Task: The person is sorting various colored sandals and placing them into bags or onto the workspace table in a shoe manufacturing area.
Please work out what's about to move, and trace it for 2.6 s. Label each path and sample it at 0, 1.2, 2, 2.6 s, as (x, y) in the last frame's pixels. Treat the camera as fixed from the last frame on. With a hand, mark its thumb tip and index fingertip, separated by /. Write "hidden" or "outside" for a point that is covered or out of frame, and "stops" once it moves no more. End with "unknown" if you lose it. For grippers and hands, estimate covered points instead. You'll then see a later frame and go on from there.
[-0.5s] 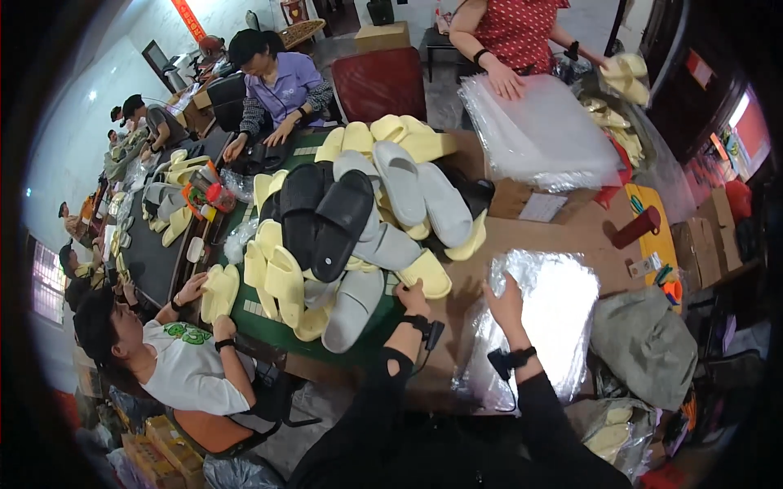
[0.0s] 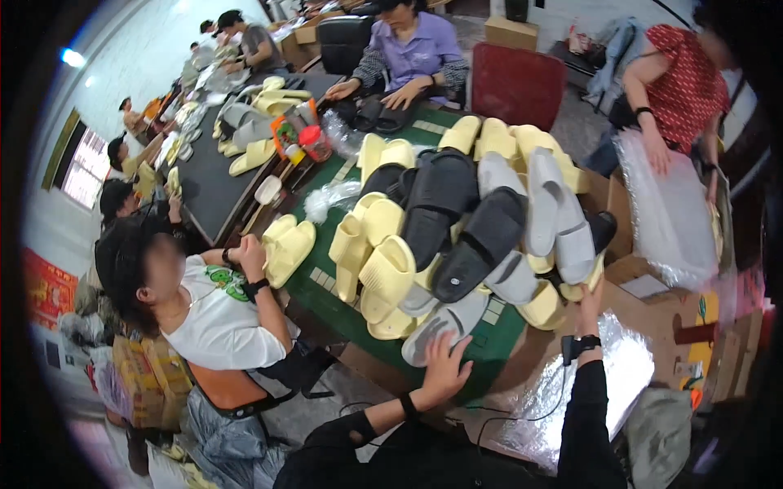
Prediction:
stack of clear plastic bags: (585, 389) (586, 391) (537, 372) (542, 380)
left hand: (460, 363)/(458, 337) (536, 396)/(532, 366) (502, 383)/(492, 366) (490, 428)/(504, 425)
right hand: (571, 281)/(584, 269) (612, 417)/(618, 421) (570, 393)/(585, 395) (437, 248)/(449, 229)

